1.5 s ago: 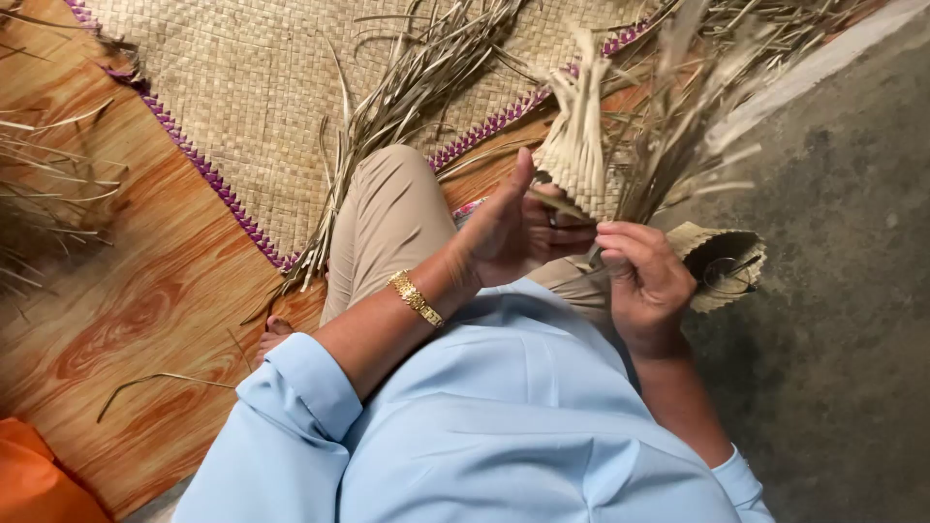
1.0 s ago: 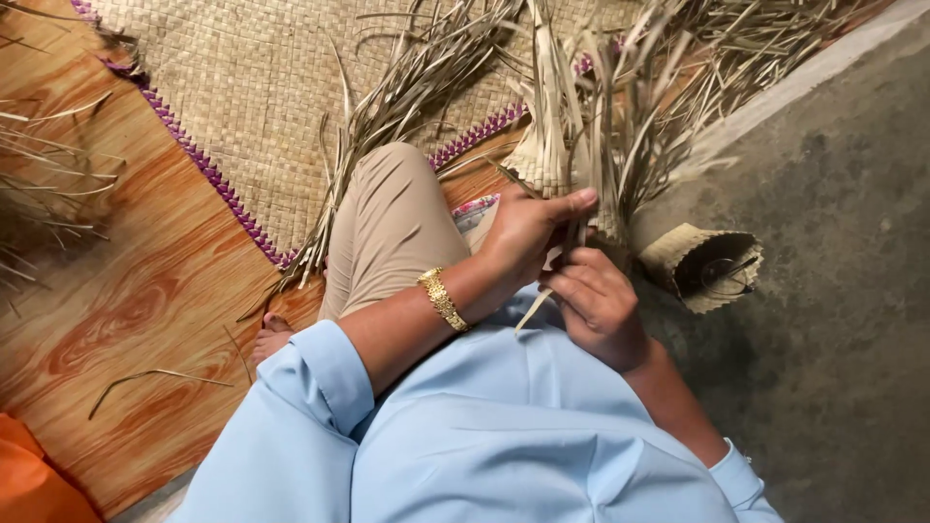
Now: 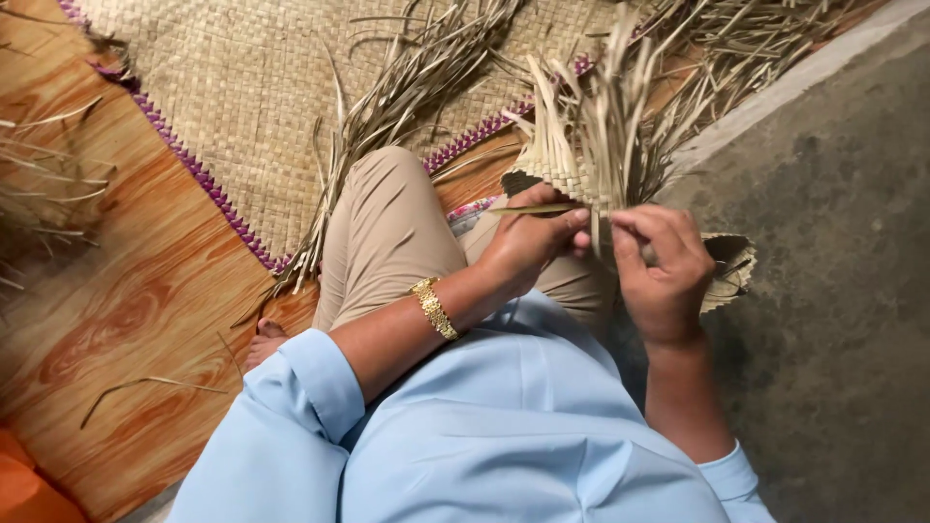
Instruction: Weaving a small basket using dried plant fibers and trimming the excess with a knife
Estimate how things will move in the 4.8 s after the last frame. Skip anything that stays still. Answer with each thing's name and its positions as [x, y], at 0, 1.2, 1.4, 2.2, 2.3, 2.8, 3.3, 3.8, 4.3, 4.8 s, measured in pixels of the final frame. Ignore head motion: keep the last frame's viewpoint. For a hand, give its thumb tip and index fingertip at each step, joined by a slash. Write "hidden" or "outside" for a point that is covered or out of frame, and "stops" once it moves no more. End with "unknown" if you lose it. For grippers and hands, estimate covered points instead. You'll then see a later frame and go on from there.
partly woven basket with loose fiber ends: [578, 167] [614, 234] [611, 240] [595, 150] [598, 154] [576, 159] [574, 173] [569, 165] [575, 172] [569, 157]
left hand: [590, 213]/[580, 204] [600, 228]/[603, 225] [596, 245]/[598, 240] [588, 183]/[578, 188] [598, 187]/[575, 190] [611, 215]/[600, 210] [604, 245]/[601, 234] [601, 228]/[593, 216] [588, 209]/[568, 190] [599, 240]/[598, 227]
right hand: [614, 219]/[614, 216] [584, 173]/[627, 203] [563, 180]/[601, 190] [664, 218]/[668, 209] [609, 239]/[613, 206] [612, 222]/[627, 202] [651, 197]/[646, 195] [610, 230]/[605, 230] [621, 227]/[615, 225] [603, 235]/[592, 240]

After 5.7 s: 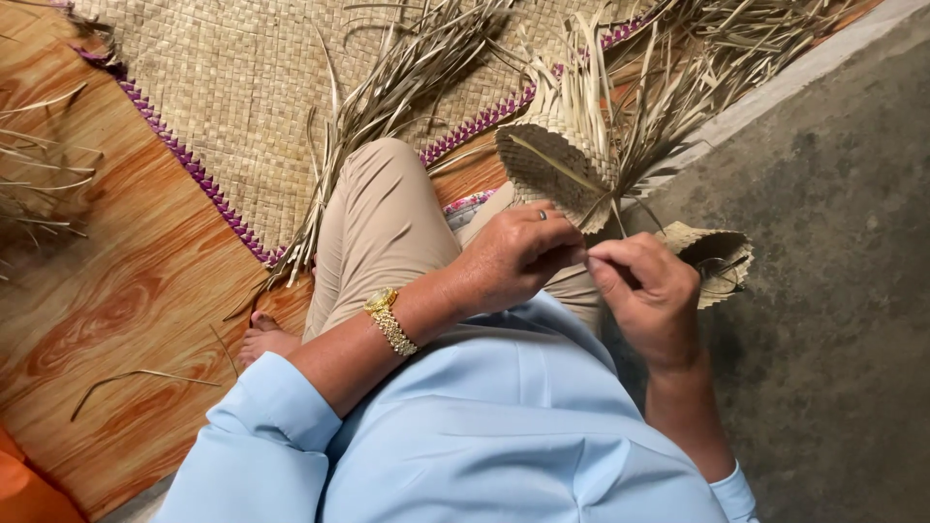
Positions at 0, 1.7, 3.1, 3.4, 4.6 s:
partly woven basket with loose fiber ends: [564, 163] [568, 164] [550, 192] [551, 187] [532, 191]
left hand: [586, 255]/[574, 254] [848, 370]/[868, 362] [583, 249]/[553, 252] [582, 254]/[559, 257] [563, 227]/[559, 229]
right hand: [590, 255]/[591, 251] [593, 300]/[595, 305] [596, 210]/[597, 216] [550, 217]/[556, 225] [581, 242]/[581, 245]

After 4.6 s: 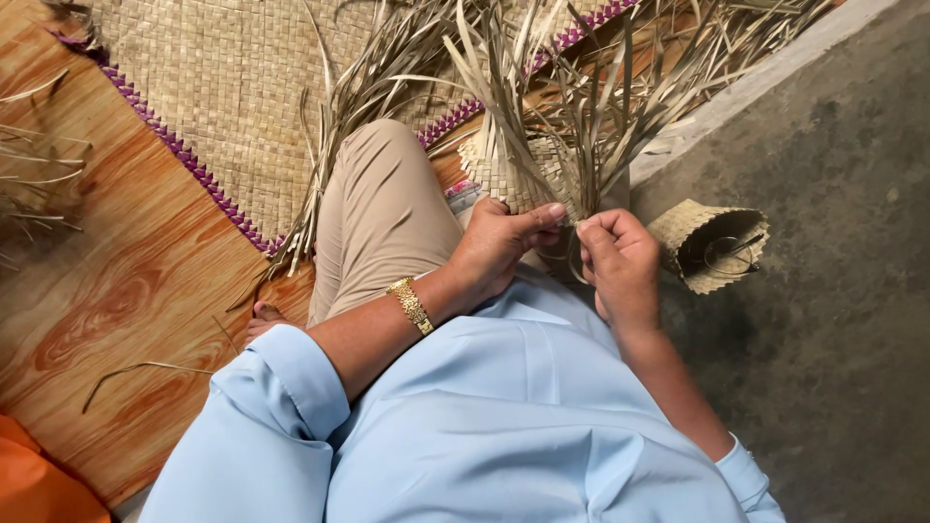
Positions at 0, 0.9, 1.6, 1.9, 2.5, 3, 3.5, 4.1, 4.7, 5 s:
partly woven basket with loose fiber ends: [530, 171] [530, 173] [531, 171] [540, 163] [549, 165] [564, 173] [554, 176] [534, 149] [533, 161] [529, 159]
left hand: [564, 209]/[560, 210] [564, 210]/[560, 215] [561, 207]/[557, 216] [565, 207]/[555, 220] [578, 204]/[559, 221] [577, 220]/[559, 235] [568, 196]/[561, 207] [549, 168]/[543, 186] [568, 170]/[556, 185] [566, 165]/[558, 179]
right hand: [583, 224]/[583, 227] [572, 222]/[574, 223] [575, 222]/[575, 225] [580, 217]/[586, 210] [583, 175]/[598, 180] [630, 55]/[638, 63] [638, 67]/[672, 47] [582, 203]/[578, 212] [580, 227]/[605, 216] [578, 220]/[593, 213]

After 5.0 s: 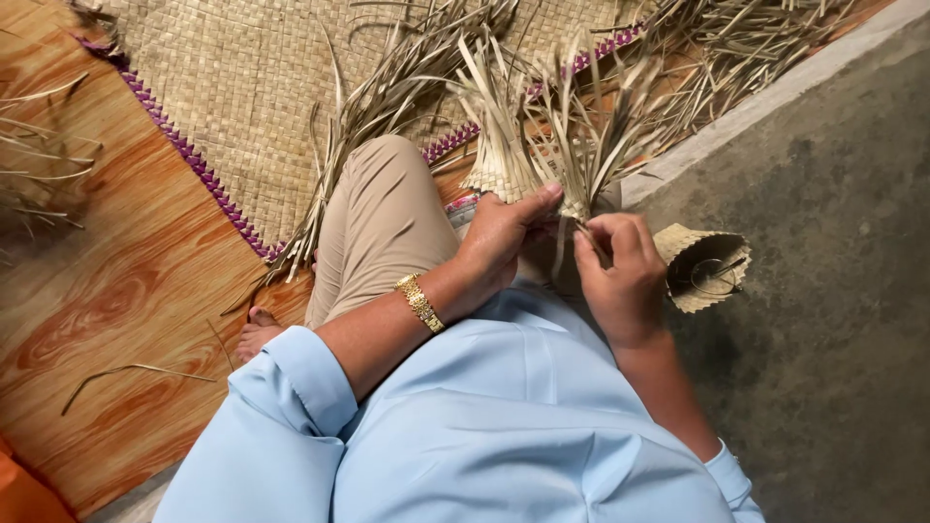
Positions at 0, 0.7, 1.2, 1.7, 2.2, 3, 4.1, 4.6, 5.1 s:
partly woven basket with loose fiber ends: [532, 174] [536, 175] [529, 176] [524, 178] [525, 178] [562, 192] [560, 192] [574, 202] [556, 200]
left hand: [567, 181]/[558, 194] [574, 185]/[567, 200] [561, 188]/[553, 205] [569, 186]/[558, 204] [566, 225]/[551, 217] [592, 225]/[580, 213] [573, 209]/[566, 223] [578, 208]/[567, 228] [582, 190]/[579, 228]
right hand: [577, 233]/[591, 227] [566, 241]/[582, 243] [585, 236]/[600, 254] [580, 230]/[594, 255] [592, 234]/[575, 267] [600, 232]/[598, 256] [592, 243]/[590, 260] [603, 243]/[610, 254] [604, 225]/[612, 216]

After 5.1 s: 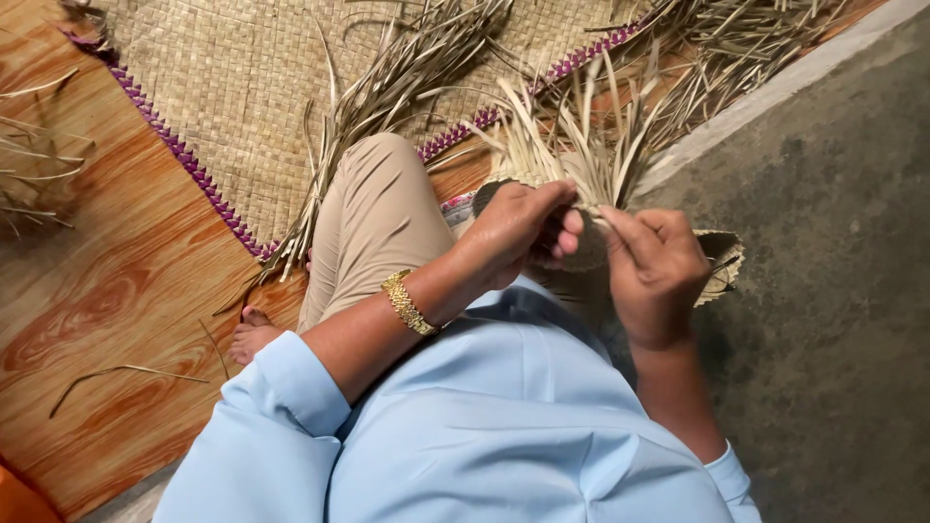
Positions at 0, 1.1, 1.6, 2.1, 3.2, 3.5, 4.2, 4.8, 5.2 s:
partly woven basket with loose fiber ends: [555, 196] [538, 255] [525, 255] [524, 257] [528, 256] [530, 255] [556, 224] [595, 157] [595, 131]
left hand: [581, 186]/[578, 224] [593, 193]/[594, 204] [582, 186]/[580, 187] [594, 191]/[589, 194] [586, 205]/[592, 203] [589, 200]/[593, 200] [609, 176]/[621, 180] [582, 170]/[551, 176] [596, 186]/[591, 185]
right hand: [603, 222]/[611, 212] [619, 207]/[623, 206] [598, 220]/[603, 198] [603, 211]/[603, 207] [616, 208]/[628, 197] [615, 243]/[621, 241] [635, 239]/[645, 232] [588, 264]/[583, 261] [616, 248]/[607, 242]

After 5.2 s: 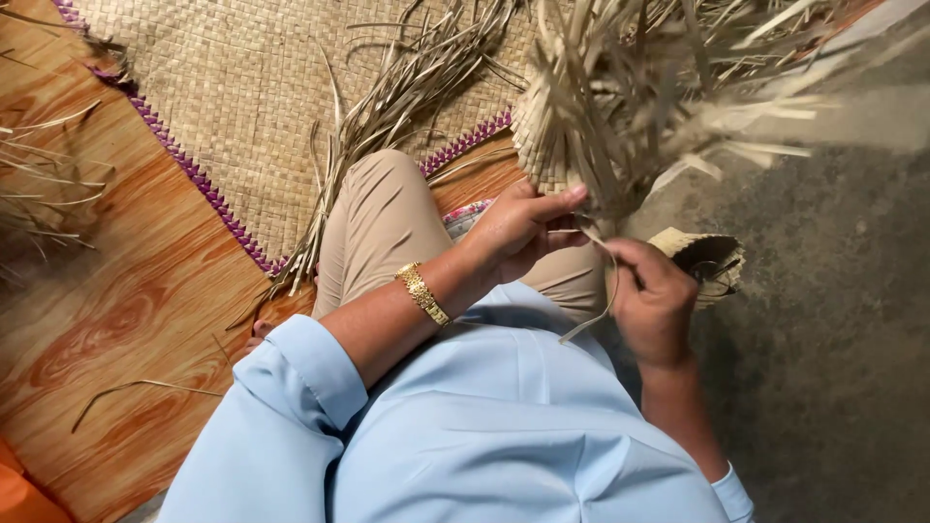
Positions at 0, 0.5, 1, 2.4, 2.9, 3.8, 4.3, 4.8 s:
partly woven basket with loose fiber ends: [584, 138] [573, 129] [575, 125] [580, 138] [581, 159] [587, 176] [595, 180] [595, 187]
left hand: [588, 191]/[584, 191] [597, 193]/[586, 177] [600, 188]/[587, 181] [602, 193]/[590, 187] [603, 222]/[589, 236] [578, 236]/[575, 238] [578, 240]/[574, 252] [580, 214]/[566, 235]
right hand: [609, 251]/[600, 245] [632, 245]/[635, 223] [618, 233]/[595, 231] [607, 228]/[603, 239] [560, 243]/[557, 255] [584, 229]/[586, 246] [610, 214]/[614, 236] [582, 239]/[590, 244]

